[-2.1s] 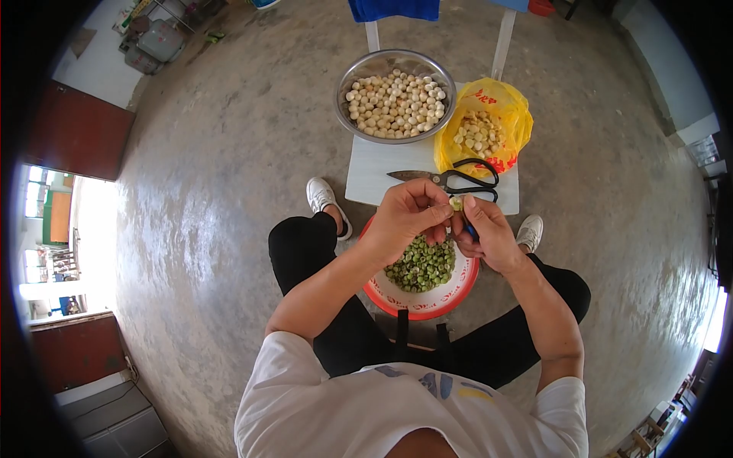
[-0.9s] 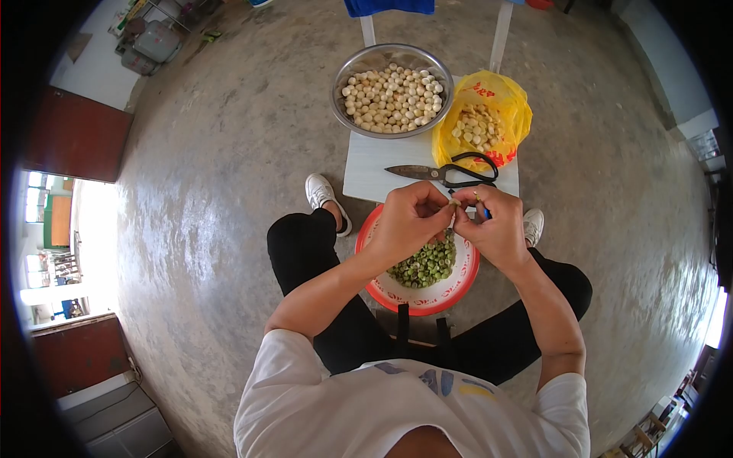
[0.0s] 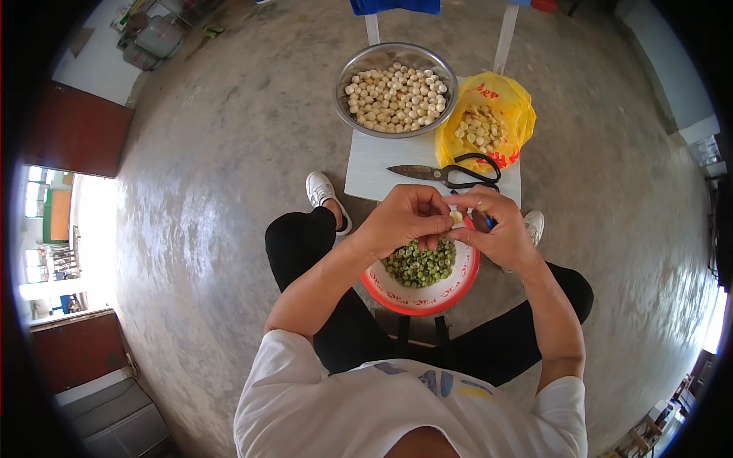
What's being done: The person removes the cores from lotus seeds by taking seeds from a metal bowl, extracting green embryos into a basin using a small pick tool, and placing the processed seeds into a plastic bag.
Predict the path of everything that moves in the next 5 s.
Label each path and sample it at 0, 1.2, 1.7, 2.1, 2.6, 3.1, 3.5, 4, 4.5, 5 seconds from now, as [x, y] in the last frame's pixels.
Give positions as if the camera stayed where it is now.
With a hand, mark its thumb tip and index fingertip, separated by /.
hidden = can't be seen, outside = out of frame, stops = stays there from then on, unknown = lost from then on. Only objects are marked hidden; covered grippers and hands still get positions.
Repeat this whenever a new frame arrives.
small blue-handled pick tool: [486, 220] [483, 223] [511, 187] [520, 173] [462, 249] hidden hidden hidden hidden hidden
pale lotus seed: [456, 218] [455, 213] [485, 168] hidden hidden hidden hidden hidden hidden hidden
left hand: [451, 222]/[448, 220] [447, 218]/[446, 205] [443, 203]/[447, 195] [452, 252]/[447, 249] [393, 283]/[400, 267] [364, 95]/[349, 88] [362, 113]/[360, 110] [366, 118]/[360, 110] [380, 117]/[378, 107] [407, 116]/[407, 111]
right hand: [453, 233]/[450, 200] [457, 226]/[452, 201] [481, 179]/[486, 163] [496, 170]/[500, 164] [473, 262]/[472, 255] [446, 263]/[447, 255] [445, 261]/[444, 249] [445, 256]/[450, 252] [443, 265]/[446, 255] [448, 244]/[447, 234]

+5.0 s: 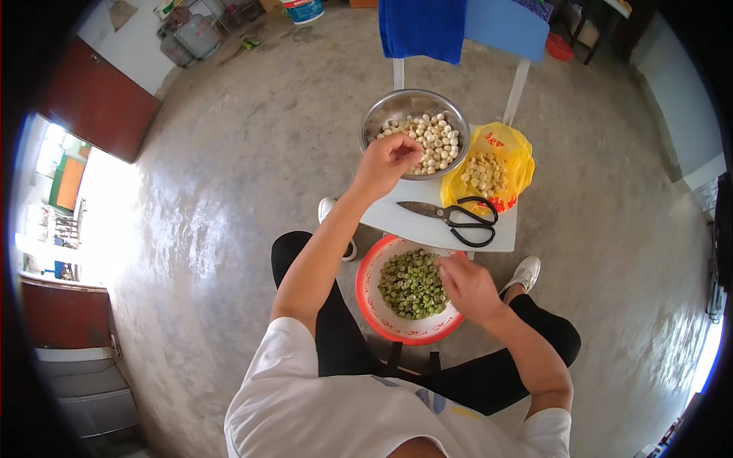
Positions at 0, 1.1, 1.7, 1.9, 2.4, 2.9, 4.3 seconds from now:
small blue-handled pick tool: hidden [453, 230] [445, 235] [445, 235] [443, 241] [446, 246] [448, 247]
pale lotus seed: hidden [436, 211] [440, 217] [440, 216] [439, 222] [439, 232] [457, 249]
left hand: [419, 158]/[420, 153] [428, 204]/[447, 212] [436, 210]/[454, 213] [434, 211]/[452, 214] [437, 217]/[450, 223] [441, 234]/[452, 234] [435, 249]/[437, 240]
right hand: [442, 273]/[442, 264] [455, 249]/[455, 243] [451, 247]/[450, 246] [451, 245]/[448, 239] [446, 255]/[449, 260] [446, 255]/[439, 265] [454, 253]/[455, 248]

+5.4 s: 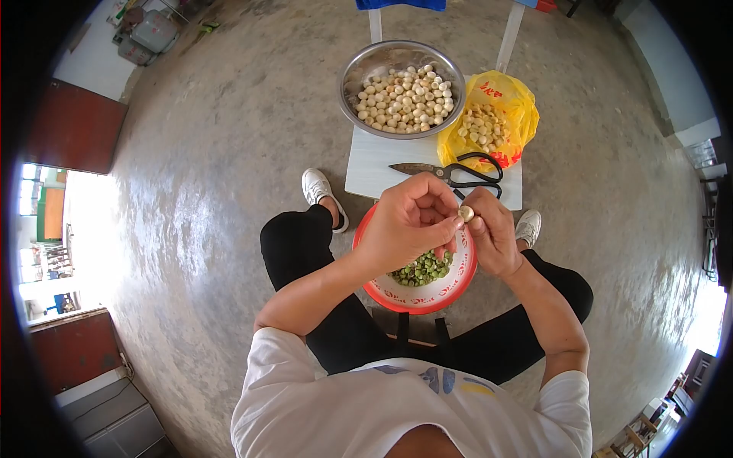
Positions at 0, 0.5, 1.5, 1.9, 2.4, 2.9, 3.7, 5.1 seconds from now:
small blue-handled pick tool: hidden hidden hidden hidden hidden [474, 219] [488, 207] [488, 213]
pale lotus seed: [465, 213] [465, 215] [464, 218] [462, 220] [462, 209] [466, 201] [456, 195] [453, 203]
left hand: [456, 218]/[455, 209] [455, 215]/[451, 215] [460, 221]/[459, 211] [455, 219]/[455, 211] [459, 209]/[452, 203] [453, 200]/[454, 192] [450, 201]/[445, 198] [451, 207]/[446, 204]
right hand: [465, 219]/[463, 215] [468, 218]/[465, 213] [468, 223]/[464, 217] [464, 225]/[463, 220] [463, 211]/[459, 215] [486, 192]/[465, 210] [461, 203]/[463, 188] [463, 210]/[464, 198]

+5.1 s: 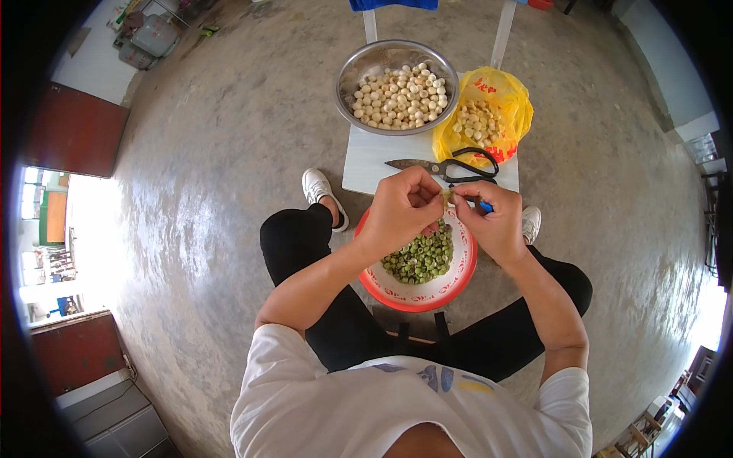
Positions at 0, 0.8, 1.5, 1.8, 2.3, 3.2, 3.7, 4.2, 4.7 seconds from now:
small blue-handled pick tool: [481, 205] [489, 208] [462, 226] [479, 210] [489, 196] [483, 189] [480, 186] [485, 185] [519, 138]
pale lotus seed: [447, 196] [444, 205] [437, 199] [436, 197] [455, 195] [461, 203] [447, 194] [456, 185] hidden
left hand: [444, 200]/[439, 197] [439, 208]/[435, 203] [435, 196]/[432, 196] [432, 194]/[428, 193] [441, 191]/[443, 199] [441, 198]/[439, 204] [438, 194]/[434, 197] [439, 197]/[433, 199] [437, 238]/[438, 228]
right hand: [457, 202]/[457, 190] [457, 216]/[460, 201] [447, 241]/[450, 234] [447, 224]/[450, 211] [460, 192]/[456, 186] [468, 197]/[457, 193] [453, 190]/[441, 182] [466, 180]/[453, 184] [500, 132]/[498, 119]

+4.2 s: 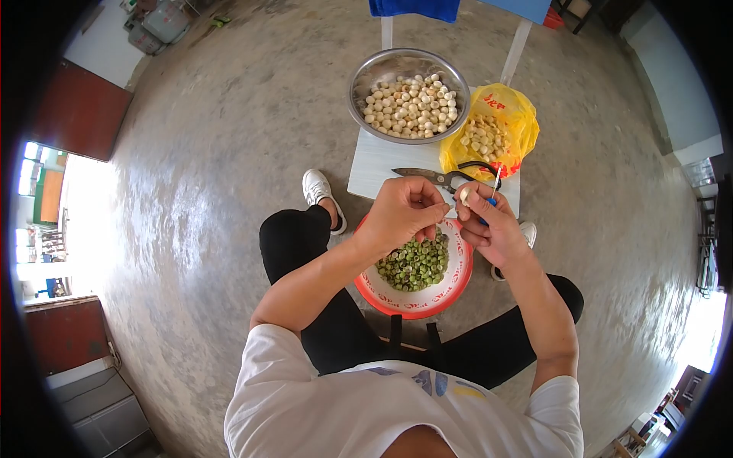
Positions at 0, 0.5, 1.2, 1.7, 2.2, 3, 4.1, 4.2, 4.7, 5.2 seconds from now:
small blue-handled pick tool: [493, 199] [525, 155] hidden hidden [457, 206] [456, 206] [461, 219] stops
pale lotus seed: hidden hidden hidden hidden [444, 175] [447, 185] [459, 206] stops
left hand: [447, 208]/[441, 209] [439, 247]/[441, 237] [397, 123]/[394, 116] [403, 111]/[400, 106] [438, 166]/[454, 174] [442, 176]/[457, 183] [459, 202]/[468, 205] [460, 203]/[473, 201] [461, 216]/[473, 210] [454, 211]/[470, 209]
right hand: [475, 193]/[462, 196] [508, 149]/[507, 136] [445, 290]/[435, 268] [439, 260]/[444, 246] [463, 217]/[456, 223] [462, 217]/[454, 200] [457, 228]/[455, 230] [460, 227]/[460, 225] [459, 230]/[455, 226] [462, 233]/[449, 236]

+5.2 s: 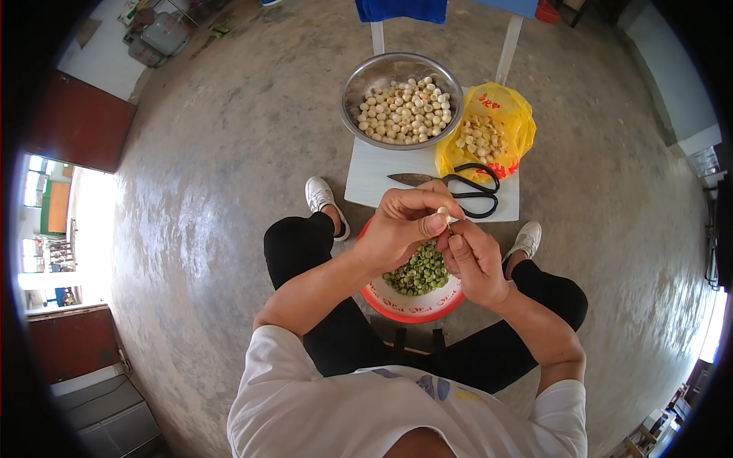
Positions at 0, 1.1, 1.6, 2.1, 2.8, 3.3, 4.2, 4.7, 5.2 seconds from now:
small blue-handled pick tool: [451, 229] [451, 210] [448, 211] [449, 212] [455, 223] hidden hidden hidden hidden
pale lotus seed: [446, 215] [444, 195] [440, 189] [443, 193] [451, 209] [454, 212] [460, 219] [456, 215] [458, 211]
left hand: [440, 218]/[457, 215] [437, 188]/[451, 189] [435, 183]/[449, 187] [437, 187]/[452, 192] [449, 207]/[464, 211] [452, 224]/[459, 200] [452, 224]/[459, 211] [448, 217]/[453, 211] [452, 212]/[455, 208]
right hand: [452, 240]/[440, 243] [455, 219]/[445, 237] [451, 225]/[444, 240] [450, 226]/[445, 242] [456, 229]/[446, 244] [462, 220]/[447, 239] [462, 222]/[463, 221] stops

